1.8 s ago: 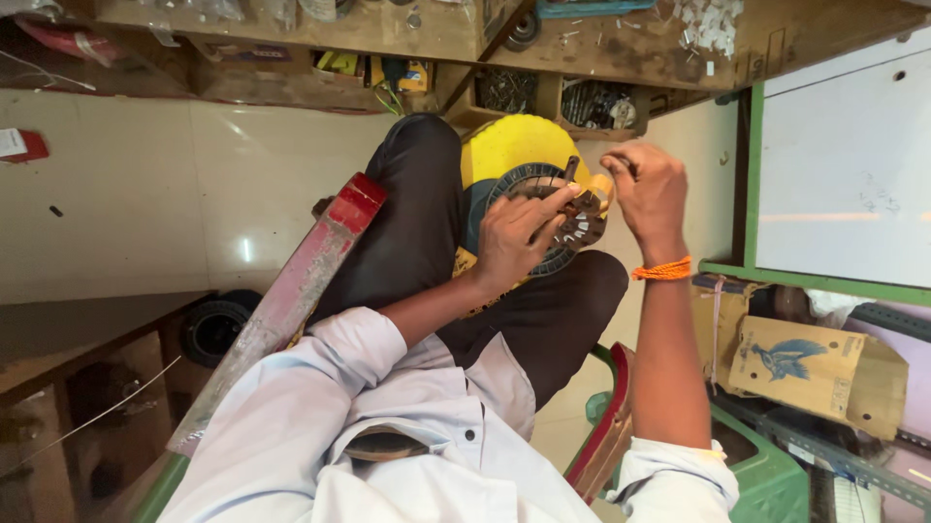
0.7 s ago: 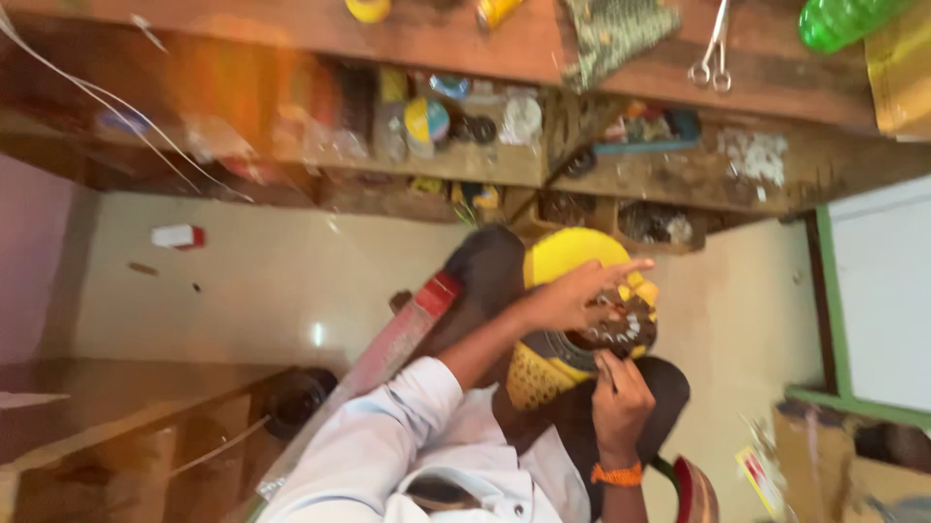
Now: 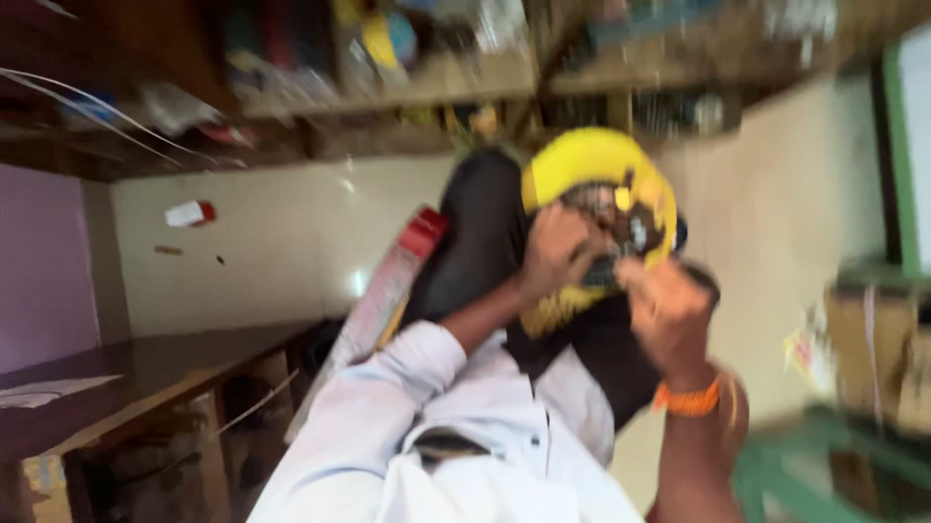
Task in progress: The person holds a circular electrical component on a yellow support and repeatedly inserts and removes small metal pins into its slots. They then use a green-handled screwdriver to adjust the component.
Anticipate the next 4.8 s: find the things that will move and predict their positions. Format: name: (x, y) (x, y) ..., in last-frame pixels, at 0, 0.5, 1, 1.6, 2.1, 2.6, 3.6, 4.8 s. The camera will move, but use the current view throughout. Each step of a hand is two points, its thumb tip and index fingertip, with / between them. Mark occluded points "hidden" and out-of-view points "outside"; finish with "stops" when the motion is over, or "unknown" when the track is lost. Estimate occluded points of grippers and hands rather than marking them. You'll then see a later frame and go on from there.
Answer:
thin copper winding wire: (616, 242) (646, 183) (667, 204) (636, 245) (622, 270) (650, 168) (674, 225) (657, 166)
left hand: (603, 248)/(597, 247) (611, 230)/(602, 230) (614, 229)/(625, 191) (622, 238)/(645, 163) (617, 255)/(621, 236) (619, 232)/(610, 208) (629, 239)/(651, 150) (626, 232)/(621, 228)
right hand: (632, 276)/(622, 270) (658, 178)/(658, 178) (670, 201)/(668, 195) (643, 253)/(638, 242) (626, 282)/(627, 271) (672, 159)/(669, 154) (682, 228)/(680, 224) (675, 160)/(671, 154)

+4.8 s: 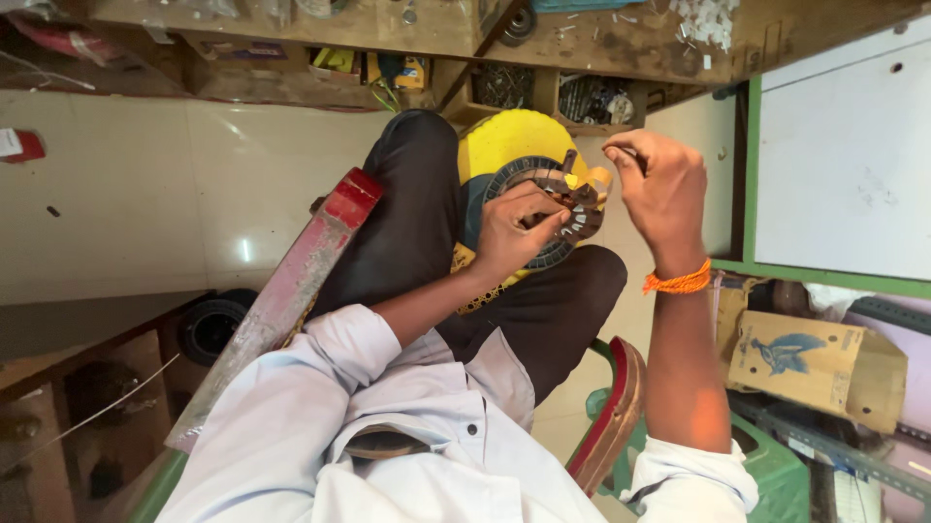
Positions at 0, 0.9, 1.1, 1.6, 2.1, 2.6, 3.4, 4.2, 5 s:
thin copper winding wire: (601, 151) (623, 205) (599, 226) (571, 231) (548, 237) (541, 234) hidden (602, 138) (629, 176)
left hand: (564, 214)/(560, 210) (563, 213)/(601, 149) (564, 217)/(601, 156) (560, 216)/(600, 141) (558, 213)/(595, 153) (530, 220)/(555, 209) (551, 216)/(545, 211) (563, 219)/(558, 216) (552, 218)/(588, 145)
right hand: (618, 147)/(615, 141) (638, 207)/(632, 204) (616, 230)/(616, 225) (578, 240)/(577, 227) (556, 250)/(552, 237) (548, 247)/(544, 233) (618, 171)/(615, 170) (612, 130)/(616, 131) (643, 177)/(640, 173)

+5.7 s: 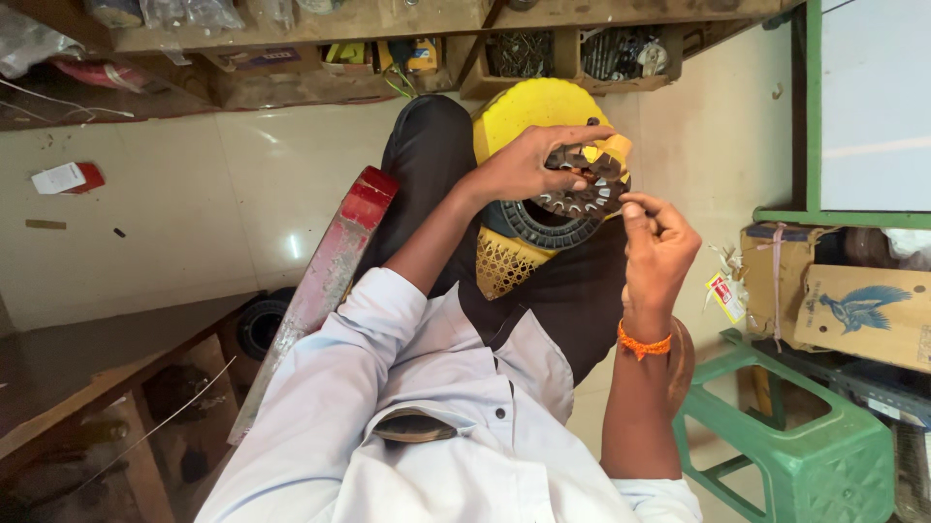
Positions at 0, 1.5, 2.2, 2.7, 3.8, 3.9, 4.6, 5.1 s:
thin copper winding wire: (617, 208) (566, 234) (614, 108) (616, 129) (590, 219) (590, 223) (625, 139) (613, 119)
left hand: (584, 190)/(612, 129) (567, 197)/(597, 170) (588, 184)/(581, 180) (580, 184)/(590, 130) (580, 192)/(605, 142) (578, 203)/(600, 175) (584, 193)/(576, 187) (586, 187)/(575, 184)
right hand: (625, 206)/(623, 201) (577, 244)/(569, 230) (625, 100)/(623, 93) (617, 132)/(618, 125) (589, 231)/(590, 222) (591, 236)/(592, 225) (641, 143)/(649, 137) (623, 121)/(624, 114)

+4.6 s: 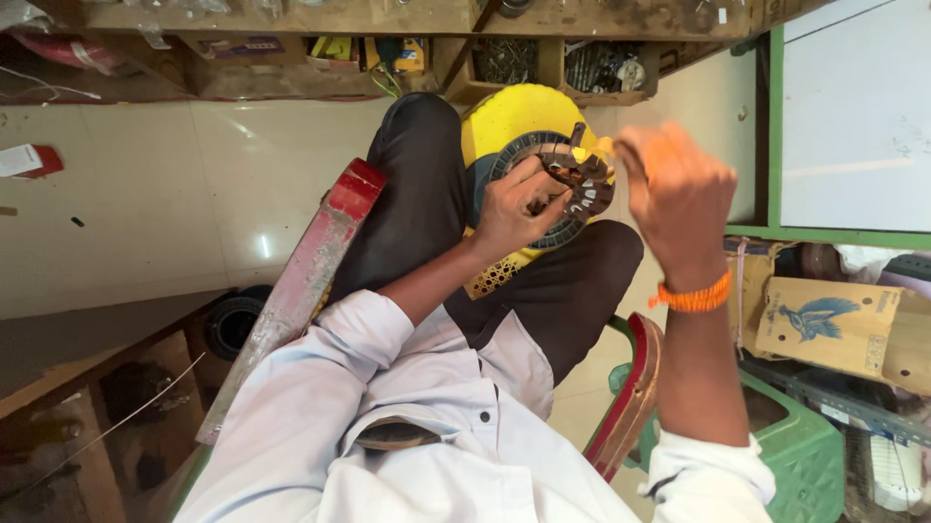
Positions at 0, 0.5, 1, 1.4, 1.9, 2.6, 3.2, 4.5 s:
thin copper winding wire: (611, 144) (598, 127) (629, 154) (609, 201) (561, 218) (601, 196) (607, 115) (616, 169)
left hand: (569, 196)/(561, 190) (571, 190)/(560, 187) (570, 193)/(602, 101) (576, 196)/(595, 96) (562, 197)/(582, 147) (562, 195)/(556, 190) (573, 191)/(566, 183) (564, 195)/(590, 136)
right hand: (626, 149)/(634, 143) (607, 129)/(608, 123) (641, 157)/(641, 154) (624, 204)/(621, 198) (572, 237)/(566, 216) (619, 201)/(614, 185) (625, 111)/(622, 106) (624, 175)/(624, 169)

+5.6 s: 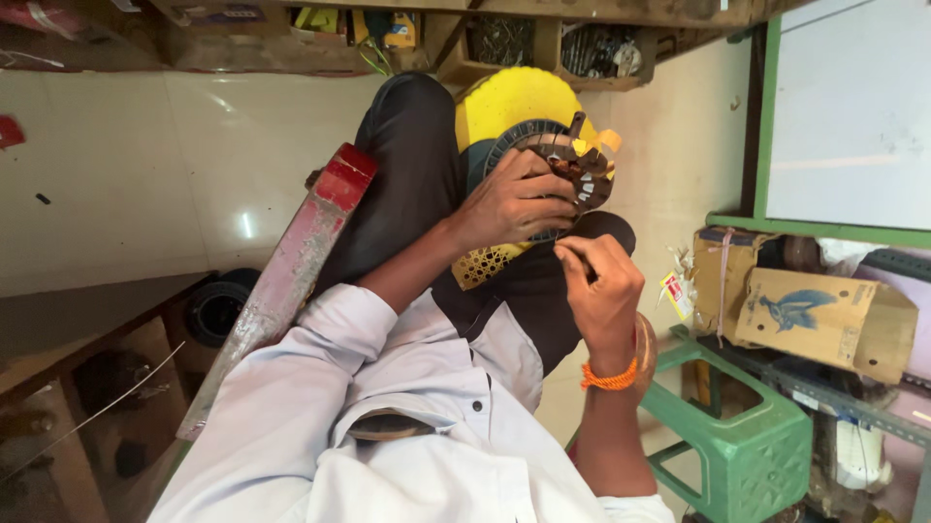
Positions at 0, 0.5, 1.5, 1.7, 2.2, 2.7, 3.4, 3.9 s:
thin copper winding wire: (556, 240) (600, 116) (592, 134) (614, 139) (620, 173) (607, 188) (614, 206) (562, 215)
left hand: (561, 225)/(567, 209) (567, 176)/(564, 172) (561, 173)/(588, 112) (563, 180)/(603, 110) (564, 184)/(585, 137) (565, 185)/(601, 117) (566, 187)/(600, 93) (567, 184)/(602, 103)
right hand: (565, 249)/(569, 243) (608, 110)/(615, 106) (590, 145)/(593, 133) (627, 138)/(632, 132) (634, 170)/(632, 171) (608, 195)/(606, 192) (630, 207)/(625, 205) (570, 231)/(569, 213)

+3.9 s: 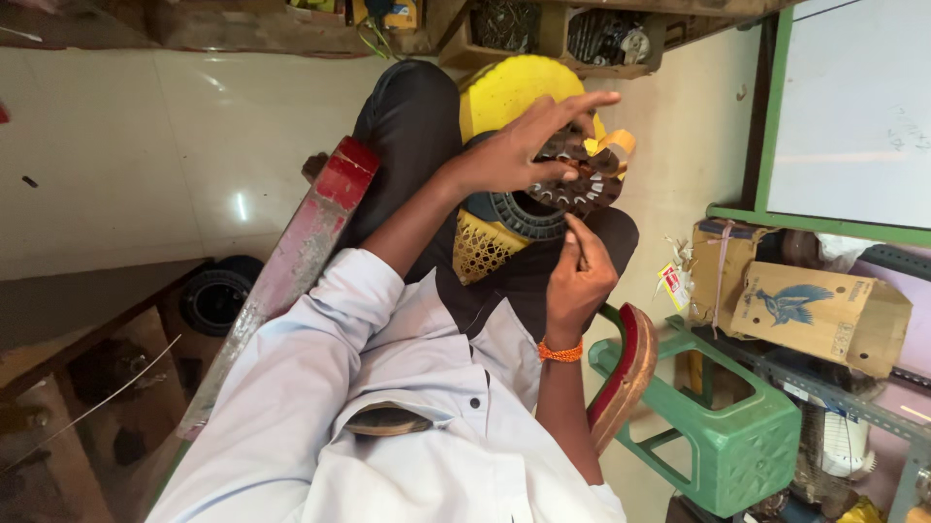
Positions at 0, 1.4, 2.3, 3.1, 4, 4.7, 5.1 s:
thin copper winding wire: (566, 214) (600, 121) (621, 176) (565, 222) (592, 122) (617, 189) (567, 207)
left hand: (572, 182)/(612, 101) (570, 183)/(567, 177) (577, 185)/(621, 101) (570, 203)/(567, 191) (573, 176)/(569, 165) (569, 178)/(602, 90) (560, 198)/(585, 185)
right hand: (574, 230)/(573, 212) (620, 119)/(613, 112) (638, 179)/(638, 175) (573, 231)/(576, 220) (609, 130)/(604, 119) (629, 193)/(629, 188) (569, 213)/(573, 206)

